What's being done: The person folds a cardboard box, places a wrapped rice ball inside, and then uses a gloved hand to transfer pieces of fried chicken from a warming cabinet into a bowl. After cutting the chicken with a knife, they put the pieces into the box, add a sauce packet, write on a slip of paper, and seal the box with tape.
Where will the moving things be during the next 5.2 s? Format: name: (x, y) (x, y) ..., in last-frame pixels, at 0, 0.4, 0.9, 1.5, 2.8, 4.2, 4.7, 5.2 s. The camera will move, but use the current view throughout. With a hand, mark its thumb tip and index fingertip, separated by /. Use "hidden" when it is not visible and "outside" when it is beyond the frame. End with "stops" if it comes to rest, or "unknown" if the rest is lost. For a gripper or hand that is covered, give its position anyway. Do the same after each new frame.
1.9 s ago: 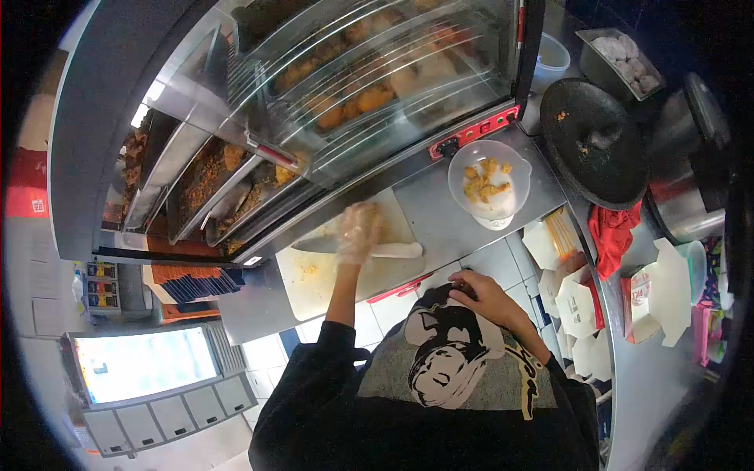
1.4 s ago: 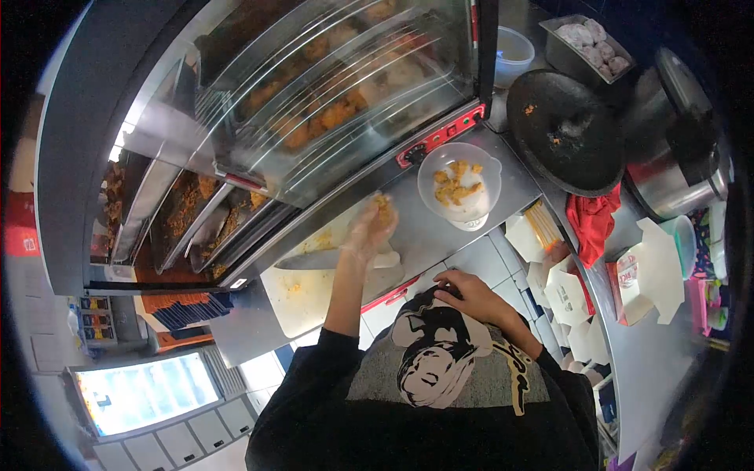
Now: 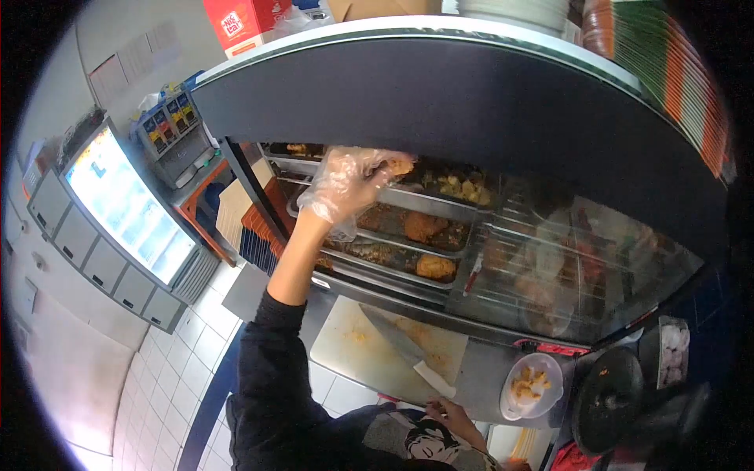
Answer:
fried chicken chunk: (396, 168) (414, 186) hidden hidden hidden hidden hidden hidden
handful of small fried chicken pieces: (459, 187) (459, 187) (459, 187) (459, 187) hidden (468, 173) (457, 244) (543, 385)
left hand: (389, 172)/(400, 161) (409, 169)/(405, 158) (432, 175)/(421, 164) (424, 172)/(421, 158) (536, 287)/(528, 256) (485, 174)/(462, 149) (471, 258)/(469, 237) (541, 388)/(547, 380)
right hand: (426, 411)/(429, 403) (416, 403)/(418, 395) (415, 400)/(418, 395) (417, 397)/(421, 389) (446, 407)/(452, 401) (435, 410)/(440, 401) (441, 414)/(446, 407) (468, 433)/(473, 423)

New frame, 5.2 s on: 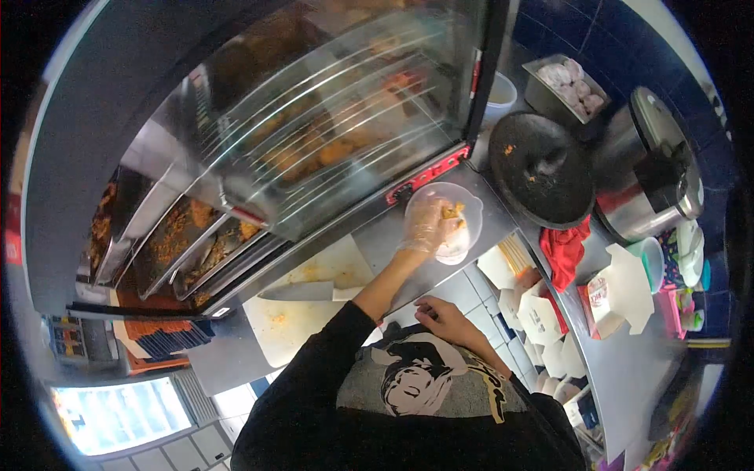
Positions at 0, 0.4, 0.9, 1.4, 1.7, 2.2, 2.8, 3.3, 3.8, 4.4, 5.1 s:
white-handled knife: (320, 292) (320, 292) (320, 292) (320, 292) (320, 292) (320, 292) (320, 292) (320, 292) (311, 297) (308, 307) (308, 307)
sliding glass cabinet door: (336, 118) (336, 118) (336, 118) (336, 118) (336, 118) (336, 118) (336, 118) (336, 118) (336, 118) (305, 109) (176, 229)
handful of small fried chicken pieces: (451, 212) (440, 227) (440, 227) (440, 227) (440, 227) (440, 227) (440, 227) (440, 227) (440, 227) (440, 227) (444, 222)
left hand: (447, 219)/(446, 207) (357, 292)/(385, 282) (263, 360)/(300, 326) (240, 378)/(278, 341) (225, 367)/(259, 335) (243, 368)/(279, 347) (264, 370)/(296, 352) (245, 371)/(278, 352) (266, 331)/(287, 316) (248, 379)/(241, 357) (168, 302)/(139, 314)
right hand: (418, 315)/(418, 302) (390, 282)/(390, 277) (309, 331)/(310, 325) (309, 323)/(309, 317) (296, 342)/(297, 338) (268, 347)/(260, 337) (269, 343)/(262, 344) (291, 316)/(285, 306) (336, 315)/(329, 296) (235, 242)/(234, 216) (472, 236)/(486, 228)

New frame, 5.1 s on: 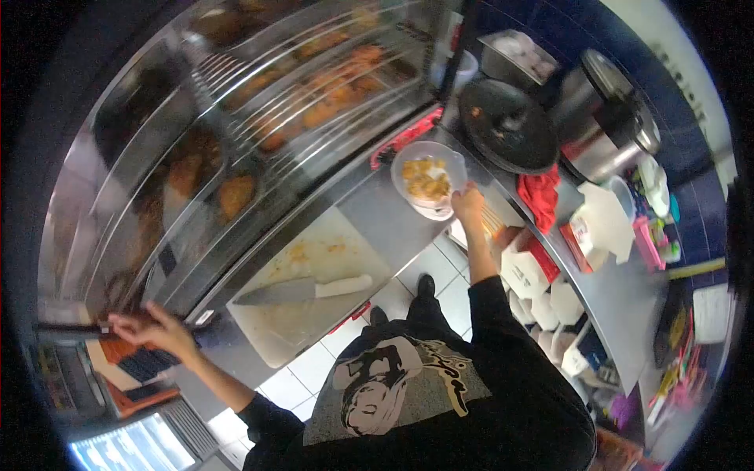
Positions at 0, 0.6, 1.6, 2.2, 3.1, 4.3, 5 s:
clear plastic bowl: (428, 174) (604, 250) (458, 172) (435, 166) (532, 213) hidden hidden
red and white cardboard takeaway box: (595, 232) (595, 232) (595, 232) (595, 232) (585, 240) (651, 390) (661, 393)
sliding glass cabinet door: (153, 206) (180, 192) (180, 192) (180, 192) hidden hidden hidden
handful of small fried chicken pieces: (426, 183) (597, 251) (593, 234) (593, 234) (579, 245) (648, 393) (658, 394)
left hand: (148, 303)/(115, 323) (444, 228)/(450, 216) (446, 232)/(447, 210) (443, 235)/(450, 209) (589, 224)/(581, 214) (659, 380)/(655, 378) (661, 394)/(663, 388)
right hand: (457, 189)/(468, 182) (602, 269)/(608, 273) (483, 204)/(496, 183) (455, 184)/(459, 174) (521, 423)/(522, 422) (679, 413)/(679, 412) (693, 383)/(694, 383)

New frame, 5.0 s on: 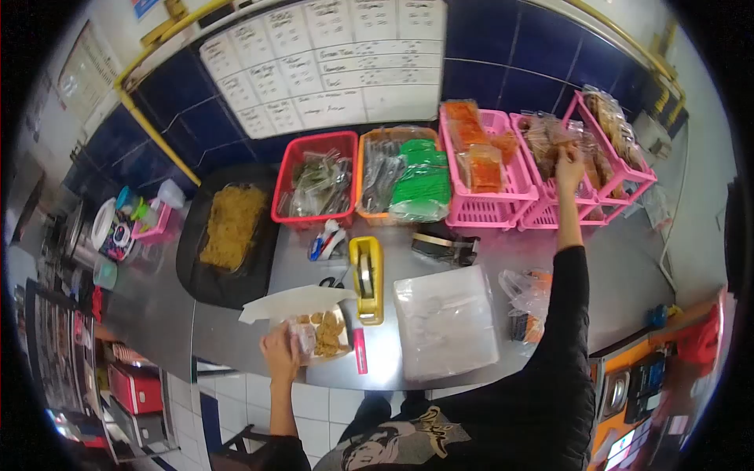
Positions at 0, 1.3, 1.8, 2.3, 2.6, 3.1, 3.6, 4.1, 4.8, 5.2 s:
small sauce packet: (565, 151) hidden hidden hidden hidden (295, 317) stops
printed paper slip: hidden hidden (660, 404) (658, 427) (639, 408) (385, 405) (334, 386) (333, 377) (328, 366) (323, 366)
pink highlighter: (359, 351) (359, 351) (359, 351) (359, 351) (359, 351) (359, 351) (368, 350) (352, 364) (365, 371) (363, 365)
left hand: (294, 339)/(287, 326) (296, 322)/(283, 315) (611, 378)/(618, 367) (635, 418)/(645, 410) (626, 410)/(633, 392) (383, 409)/(379, 402) (333, 386)/(327, 377) (337, 386)/(331, 378) (337, 381)/(330, 365) (347, 400)/(343, 391)
right hand: (560, 148)/(562, 146) (463, 384)/(453, 370) (656, 409)/(664, 410) (653, 425)/(656, 430) (631, 410)/(643, 405) (391, 399)/(386, 380) (360, 363)/(367, 350) (338, 371)/(343, 359) (358, 367)/(361, 367) (357, 355)/(356, 362)

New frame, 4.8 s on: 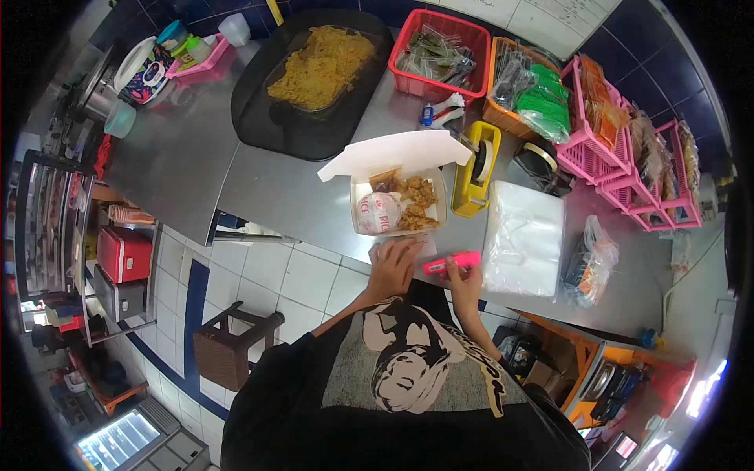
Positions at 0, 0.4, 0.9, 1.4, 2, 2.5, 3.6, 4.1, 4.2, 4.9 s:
pink highlighter: (452, 263) (459, 255) (438, 266) (462, 259) (449, 248) (436, 252) (436, 257) (433, 259) (444, 255) (445, 250)
left hand: (417, 267)/(418, 245) (423, 292)/(417, 281) (417, 291)/(418, 277) (432, 291)/(430, 288) (414, 255)/(401, 243) (413, 255)/(400, 242) (413, 258)/(401, 243) (413, 258)/(402, 242) (413, 257)/(401, 243) (430, 266)/(436, 246)
right hand: (454, 256)/(452, 257) (463, 241)/(455, 249) (439, 270)/(430, 266) (469, 249)/(463, 258) (439, 247)/(440, 240) (426, 256)/(433, 244) (427, 258)/(431, 249) (429, 259)/(433, 250) (433, 256)/(437, 248) (447, 254)/(460, 237)

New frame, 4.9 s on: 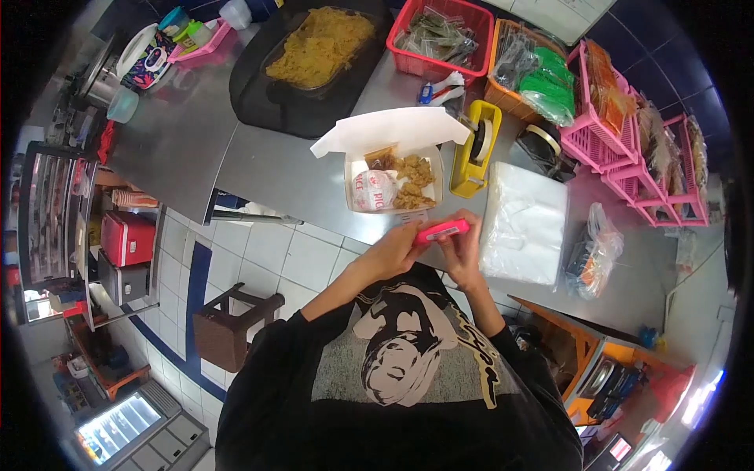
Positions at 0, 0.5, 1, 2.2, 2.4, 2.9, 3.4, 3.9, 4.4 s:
red and white cardboard takeaway box: (392, 177) (392, 177) (395, 172) (400, 187) (399, 189) (401, 189) (403, 196) (407, 187) (407, 185)
pink highlighter: (442, 231) (463, 215) (451, 252) stops
strip of clear tape: hidden hidden hidden hidden hidden hidden hidden (479, 164) (486, 199)
left hand: (424, 245)/(430, 225) (417, 193)/(399, 154) (347, 135)/(349, 125) (372, 174)/(358, 158) (378, 209)/(373, 160) (361, 226)/(383, 167) (366, 225)/(390, 176) (404, 217)/(398, 172) (405, 212)/(396, 171)
right hand: (441, 233)/(454, 215) (475, 204)/(491, 175) (425, 132)/(430, 130) (425, 200)/(424, 163) (418, 224)/(410, 165) (429, 228)/(405, 172) (424, 227)/(407, 194) (478, 173)/(474, 170) (475, 207)/(475, 206)

